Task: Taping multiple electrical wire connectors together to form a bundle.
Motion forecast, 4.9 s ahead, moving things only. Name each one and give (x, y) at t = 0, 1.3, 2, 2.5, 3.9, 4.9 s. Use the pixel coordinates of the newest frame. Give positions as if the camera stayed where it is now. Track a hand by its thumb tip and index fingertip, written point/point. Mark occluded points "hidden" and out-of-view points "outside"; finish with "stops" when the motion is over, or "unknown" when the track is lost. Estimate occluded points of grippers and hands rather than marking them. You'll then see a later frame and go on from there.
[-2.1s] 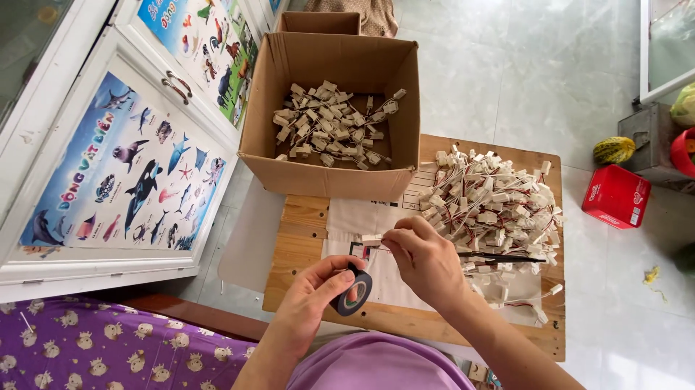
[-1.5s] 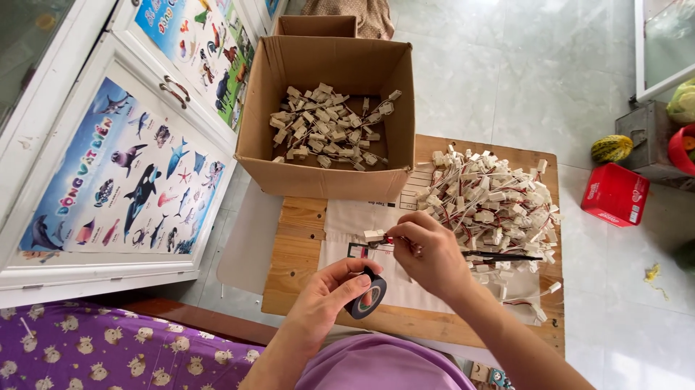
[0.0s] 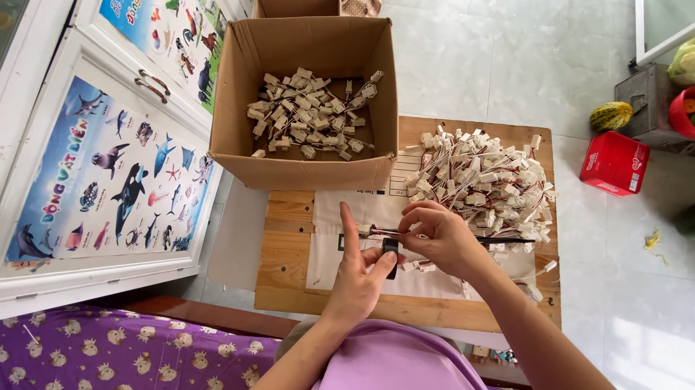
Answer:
black electrical tape roll: (389, 258) (372, 242) (404, 225) (375, 269) (341, 233) (237, 106)
wire with white connectors: (397, 233) (390, 265) (394, 247) (384, 261) (386, 267) (296, 94)
left hand: (390, 253)/(340, 205) (350, 240)/(375, 248) (376, 276)/(369, 262) (375, 271)/(375, 225) (350, 240)/(343, 218) (260, 99)/(228, 89)
right hand: (400, 238)/(401, 233) (396, 268)/(393, 265) (405, 251)/(397, 247) (393, 263)/(391, 259) (385, 271)/(371, 246) (443, 199)/(429, 190)

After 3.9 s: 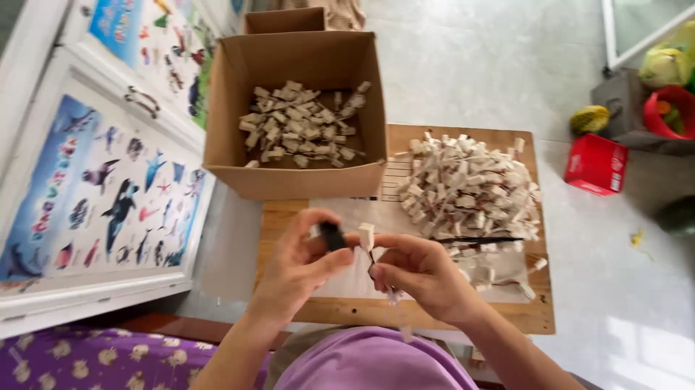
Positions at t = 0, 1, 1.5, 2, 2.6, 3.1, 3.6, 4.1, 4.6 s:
black electrical tape roll: (330, 236) (221, 119) (233, 167) (269, 213) (301, 247) (317, 247) (342, 261) (376, 250) (376, 253)
wire with white connectors: (376, 266) (278, 105) hidden hidden hidden hidden hidden hidden hidden
wire with white connectors: hidden (429, 257) (431, 253) (421, 244) (350, 236) (354, 231) (369, 233) (382, 234) (380, 233)
left hand: (338, 243)/(331, 222) (243, 111)/(211, 104) (254, 169)/(235, 152) (280, 225)/(277, 204) (309, 253)/(308, 237) (323, 255)/(326, 232) (342, 268)/(331, 221) (380, 247)/(328, 204) (371, 234)/(322, 204)
right hand: (375, 271)/(360, 247) (426, 197)/(412, 190) (423, 254)/(421, 237) (426, 226)/(419, 218) (355, 233)/(351, 226) (362, 224)/(356, 217) (379, 238)/(373, 233) (392, 238)/(387, 231) (388, 249)/(382, 244)

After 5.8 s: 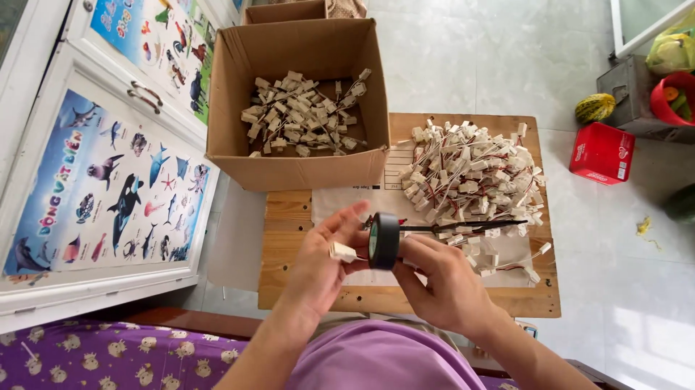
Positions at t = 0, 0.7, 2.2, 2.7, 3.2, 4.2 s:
black electrical tape roll: (383, 241) (380, 241) (337, 183) (324, 164) (296, 202) (387, 244)
wire with white connectors: (386, 261) (394, 242) (369, 205) (330, 192) stops
wire with white connectors: (511, 268) (511, 268) (511, 268) (520, 262) (408, 216) (396, 223)
left hand: (360, 226)/(361, 207) (383, 252)/(388, 211) (358, 192)/(340, 171) (339, 167)/(324, 149) (300, 211)/(300, 191) (388, 231)/(335, 192)
right hand: (396, 265)/(385, 252) (389, 241)/(395, 217) (388, 221)/(377, 203) (504, 266)/(497, 259) (399, 223)/(393, 212) (398, 231)/(397, 221)

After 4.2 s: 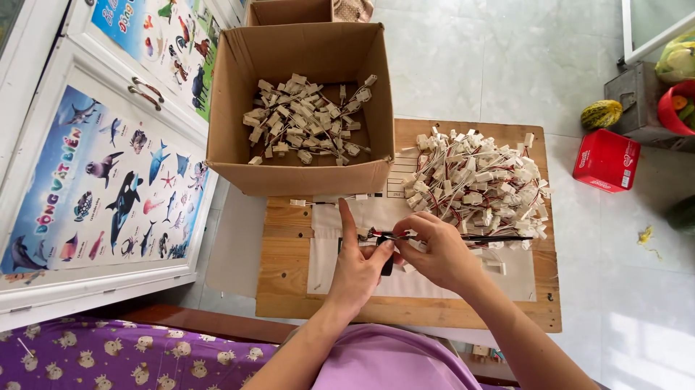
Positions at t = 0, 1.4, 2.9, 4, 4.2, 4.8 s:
black electrical tape roll: (386, 257) (389, 229) (365, 301) (298, 215) (277, 208) (298, 229)
wire with white connectors: (395, 236) (394, 253) (383, 270) (346, 222) (325, 201) (328, 209)
left hand: (387, 244)/(334, 203) (384, 242)/(379, 211) (367, 261)/(375, 258) (325, 214)/(304, 199) (294, 198)/(273, 194) (310, 230)/(300, 216)
right hand: (397, 244)/(397, 233) (396, 264)/(392, 256) (390, 269)/(382, 250) (402, 255)/(389, 221) (426, 261)/(423, 254) (420, 244)/(415, 236)

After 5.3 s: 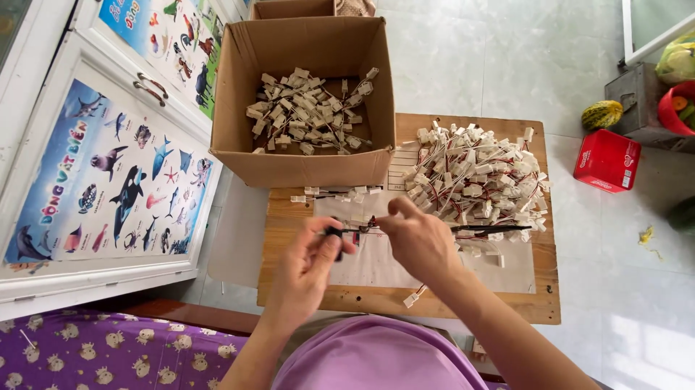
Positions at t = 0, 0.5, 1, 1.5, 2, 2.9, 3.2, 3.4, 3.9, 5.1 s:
black electrical tape roll: (333, 241) (389, 244) (389, 242) (390, 241) (387, 231) (398, 286) (387, 232) (379, 244) (376, 286) (336, 197)
wire with white connectors: (391, 225) (397, 224) (398, 223) (397, 222) (396, 250) (401, 251) (386, 247) (396, 247) (397, 265) (378, 222)
left hand: (332, 239)/(332, 227) (391, 238)/(341, 194) (387, 224)/(345, 186) (363, 238)/(336, 196) (383, 234)/(386, 236) (378, 250)/(394, 242) (384, 257)/(366, 216) (386, 257)/(386, 216) (387, 250)/(397, 255) (368, 213)/(353, 187)
right hand: (393, 229)/(380, 223) (402, 228)/(397, 222) (400, 232)/(398, 223) (398, 226)/(400, 224) (401, 259)/(405, 257) (405, 255)/(404, 250) (399, 255)/(391, 255) (395, 249)/(399, 227) (399, 258)/(391, 241) (395, 248)/(379, 222)

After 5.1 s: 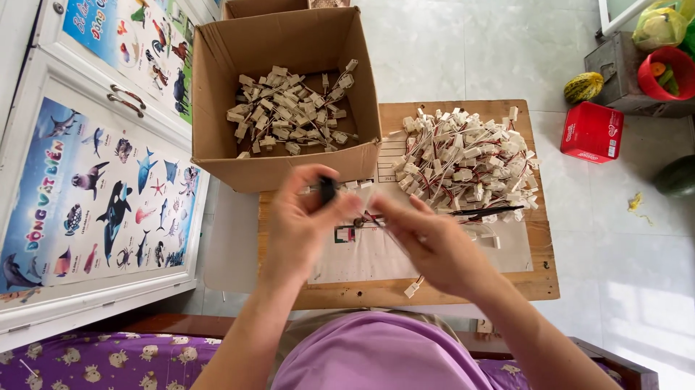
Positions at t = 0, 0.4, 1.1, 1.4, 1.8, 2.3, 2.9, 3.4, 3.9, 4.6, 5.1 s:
black electrical tape roll: (327, 193) (264, 200) (346, 215) (391, 238) (387, 232) (385, 226) (381, 218) (377, 211) (388, 224) (374, 240) (372, 294)
wire with white connectors: (371, 214) (304, 192) stops
wire with white connectors: (420, 281) (433, 271) (392, 216) (398, 215) (395, 212) (394, 207) (397, 242) (385, 237) (397, 247) (390, 242) (388, 269)
left hand: (361, 207)/(343, 181) (284, 187)/(264, 191) (347, 226)/(325, 179) (393, 233)/(338, 189) (387, 217)/(336, 183) (353, 225)/(343, 202) (381, 209)/(384, 195) (366, 234)/(335, 199) (326, 195)/(380, 213) (384, 252)/(378, 215) (375, 255)/(383, 256)
right hand: (391, 239)/(372, 214) (433, 280)/(421, 272) (386, 219)/(385, 216) (401, 221)/(401, 218) (398, 222)/(396, 214) (397, 216)/(399, 208) (399, 247)/(390, 238) (398, 242)/(391, 237) (398, 249)/(398, 245) (390, 244)/(398, 227) (388, 263)/(383, 250)

